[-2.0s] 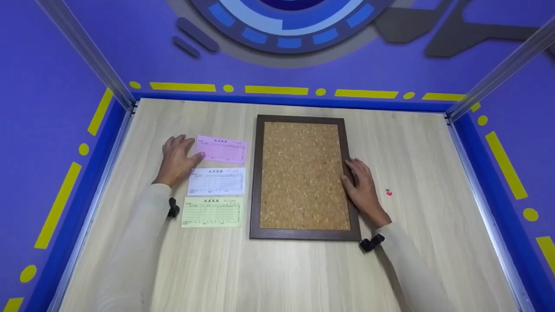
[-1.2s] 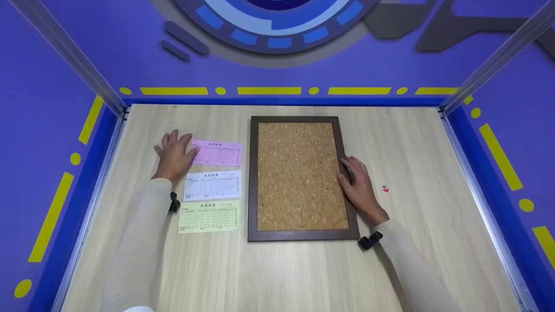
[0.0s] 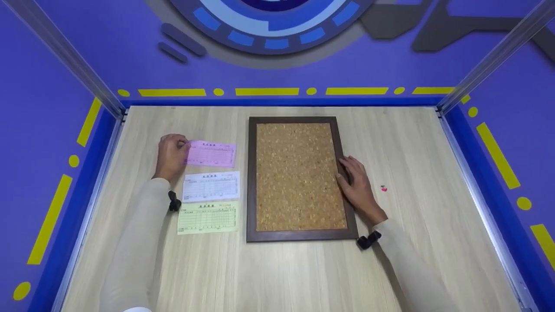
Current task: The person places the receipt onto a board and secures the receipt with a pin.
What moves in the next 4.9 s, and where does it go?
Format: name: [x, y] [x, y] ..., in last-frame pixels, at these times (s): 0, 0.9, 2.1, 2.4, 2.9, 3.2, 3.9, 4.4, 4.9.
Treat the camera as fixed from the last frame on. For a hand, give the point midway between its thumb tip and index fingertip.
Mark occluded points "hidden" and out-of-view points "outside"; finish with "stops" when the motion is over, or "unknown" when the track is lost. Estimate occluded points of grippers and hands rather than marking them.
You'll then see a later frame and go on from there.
pink paper receipt: [209, 154] [211, 152] [213, 150] [214, 150] [214, 148] [216, 147] [218, 144] [224, 144] [227, 144]
left hand: [192, 147] [194, 143] [197, 141] [198, 140] [198, 138] [200, 137] [201, 134] [207, 134] [209, 134]

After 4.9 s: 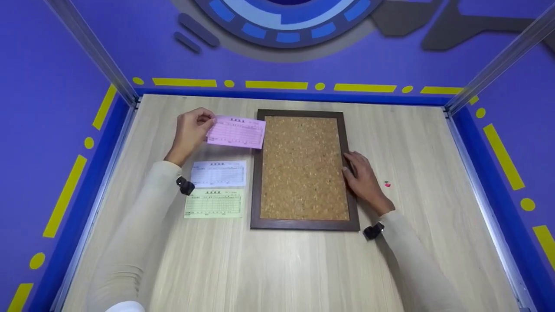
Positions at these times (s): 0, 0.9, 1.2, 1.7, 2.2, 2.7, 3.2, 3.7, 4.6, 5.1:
pink paper receipt: [236, 133] [249, 134] [253, 134] [261, 134] [274, 137] [282, 139] [288, 141] [295, 143] [300, 145] [303, 148]
left hand: [219, 122] [232, 124] [236, 124] [244, 125] [255, 128] [263, 130] [269, 132] [276, 134] [280, 138] [283, 142]
right hand: [347, 164] [342, 155] [340, 152] [334, 149] [328, 148] [326, 148] [323, 146] [327, 149] [328, 151] [331, 153]

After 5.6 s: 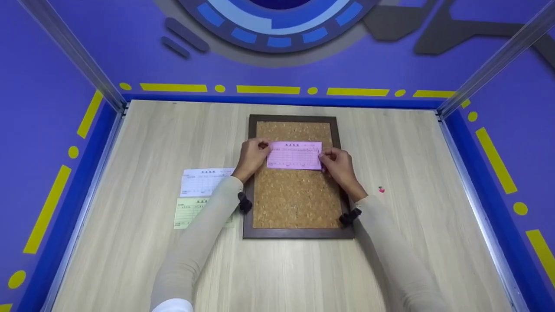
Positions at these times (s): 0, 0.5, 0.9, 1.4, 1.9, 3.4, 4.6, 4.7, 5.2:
right hand: [323, 160] [323, 160] [323, 160] [324, 160] [324, 160] [332, 160] [347, 165] [350, 165] [358, 164]

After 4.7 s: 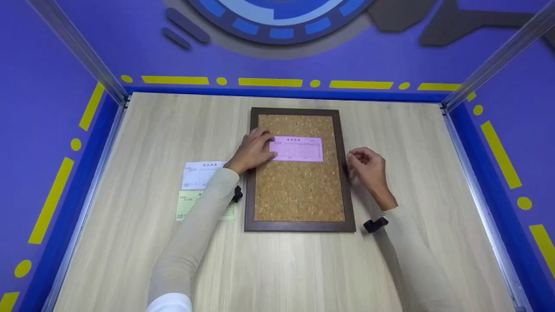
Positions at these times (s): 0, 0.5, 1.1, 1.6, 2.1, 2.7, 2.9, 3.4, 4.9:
right hand: [352, 159] [360, 158] [369, 161] [372, 170] [379, 176] [382, 182] [383, 184] [385, 186] [388, 189]

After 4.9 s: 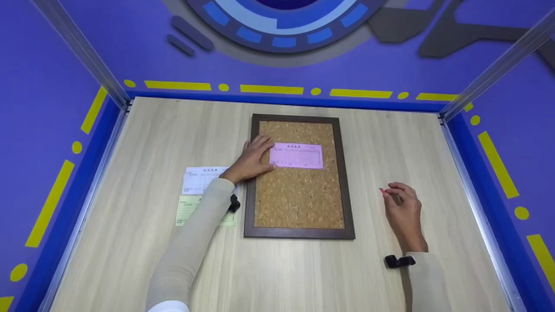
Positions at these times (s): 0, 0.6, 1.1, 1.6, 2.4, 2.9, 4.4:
small green push pin: [386, 190] [385, 190] [383, 181] [368, 166] [350, 155] [337, 149] [313, 146]
right hand: [387, 196] [389, 195] [386, 185] [371, 170] [353, 160] [341, 152] [317, 151]

